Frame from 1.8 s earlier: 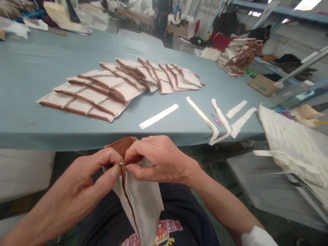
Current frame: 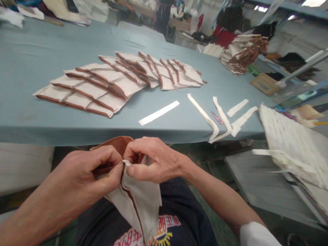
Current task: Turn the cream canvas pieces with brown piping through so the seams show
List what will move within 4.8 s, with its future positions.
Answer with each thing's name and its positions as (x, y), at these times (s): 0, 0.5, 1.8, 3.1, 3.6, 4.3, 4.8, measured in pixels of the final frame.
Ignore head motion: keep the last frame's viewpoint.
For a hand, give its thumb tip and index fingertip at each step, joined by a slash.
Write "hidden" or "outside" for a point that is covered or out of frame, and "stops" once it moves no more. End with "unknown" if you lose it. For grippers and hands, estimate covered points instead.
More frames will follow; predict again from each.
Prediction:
cream canvas pouch with brown piping: (136, 191) (135, 191) (128, 196) (128, 174) (133, 165) (123, 162) (136, 159)
left hand: (117, 167)/(113, 179) (120, 167)/(124, 174) (118, 161)/(102, 178) (123, 149)/(123, 155) (131, 148)/(128, 159) (120, 145)/(119, 151) (147, 129)/(145, 122)
right hand: (127, 172)/(132, 169) (133, 163)/(136, 163) (114, 164)/(121, 160) (123, 154)/(127, 153) (141, 139)/(143, 139) (146, 120)/(146, 124) (149, 118)/(150, 123)

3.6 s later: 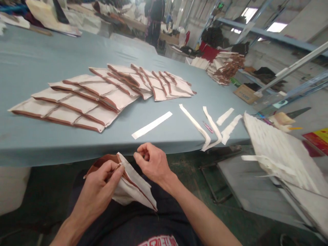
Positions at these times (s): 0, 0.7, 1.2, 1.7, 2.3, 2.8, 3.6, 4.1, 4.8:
cream canvas pouch with brown piping: (126, 183) (114, 180) (130, 175) stops
white fabric strip: (152, 125) (153, 124) (155, 123) (157, 122) (155, 123) (153, 124) (152, 124) (175, 105) (191, 92)
left hand: (124, 168)/(121, 180) (112, 164)/(110, 172) (141, 143)/(139, 135) (138, 141)/(136, 133) (145, 145)/(140, 138) (145, 147)/(142, 140) (143, 143)/(141, 136) (143, 142)/(140, 136) (142, 137)/(139, 131)
right hand: (135, 156)/(137, 155) (140, 134)/(140, 138) (142, 132)/(144, 136) (145, 127)/(146, 130) (147, 116)/(145, 127) (145, 131)/(147, 133) (164, 114)/(165, 112) (186, 94)/(189, 92) (188, 83)/(192, 90)

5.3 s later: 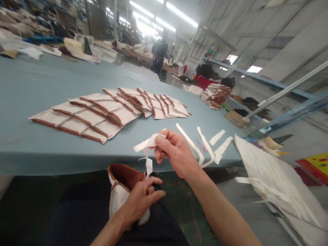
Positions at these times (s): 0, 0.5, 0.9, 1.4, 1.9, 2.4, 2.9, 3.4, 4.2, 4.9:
cream canvas pouch with brown piping: (125, 191) (138, 209) (123, 208) (114, 201) (117, 210) (101, 223) (99, 220) (120, 194) (116, 196) (115, 200)
white fabric strip: (150, 152) (148, 180) (134, 186) (132, 190) (141, 179) (120, 202) (116, 205) (130, 191) (133, 185) (128, 188)
left hand: (163, 190)/(160, 188) (141, 174)/(144, 163) (136, 182)/(142, 178) (140, 205)/(144, 220) (116, 192)/(114, 212) (105, 208)/(99, 225) (107, 210)/(105, 224) (122, 188)/(125, 201) (121, 185)/(120, 206) (118, 186)/(123, 203)
right hand: (156, 137)/(156, 145) (169, 184)/(169, 193) (157, 190)/(155, 198) (125, 202)/(128, 200) (137, 170)/(135, 180) (118, 197)/(121, 209) (114, 204)/(118, 210) (129, 186)/(134, 194) (126, 186)/(134, 191) (120, 190)/(129, 192)

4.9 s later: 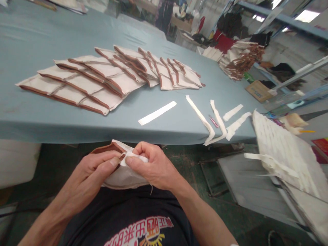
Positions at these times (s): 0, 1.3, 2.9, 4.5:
cream canvas pouch with brown piping: (123, 167) (105, 168) (138, 192) (140, 197)
white fabric strip: (132, 160) (133, 175) (131, 204) (128, 221)
left hand: (120, 158)/(127, 173) (122, 167)/(127, 176) (112, 166)/(124, 165) (125, 178)/(104, 197)
right hand: (123, 162)/(134, 163) (126, 156)/(128, 161) (125, 170)/(135, 167) (128, 182)/(131, 183)

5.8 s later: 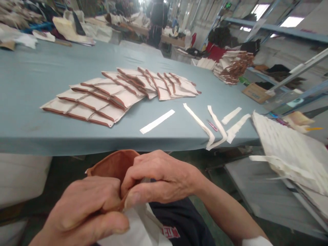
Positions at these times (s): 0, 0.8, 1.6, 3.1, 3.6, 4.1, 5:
cream canvas pouch with brown piping: (131, 202) (121, 203) (127, 197) (136, 195) (128, 196) (132, 190) (145, 185)
white fabric strip: (137, 227) (125, 221) (139, 211) (130, 217) hidden hidden (121, 185)
left hand: (122, 213)/(101, 224) (114, 180)/(101, 207) (116, 187)/(119, 192) (114, 186)/(112, 200) unknown
right hand: (121, 204)/(135, 201) (124, 191)/(131, 197) (135, 175)/(134, 182) (129, 184)/(133, 185) (135, 189)/(145, 170) (133, 186)/(150, 170) (138, 177)/(148, 167)

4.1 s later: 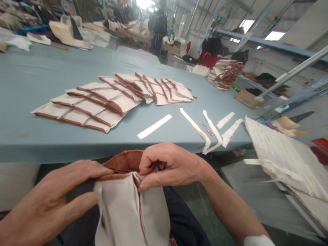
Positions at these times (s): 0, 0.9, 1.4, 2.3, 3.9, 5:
cream canvas pouch with brown piping: (132, 202) (144, 194) (143, 198) (138, 203) (139, 203) (138, 212)
white fabric strip: hidden (119, 196) (116, 200) (109, 210) hidden hidden
right hand: (133, 197)/(150, 179) (138, 186)/(147, 175) (134, 186)/(146, 178) (130, 183)/(135, 180) (133, 183)/(136, 179) (142, 192)/(141, 191)

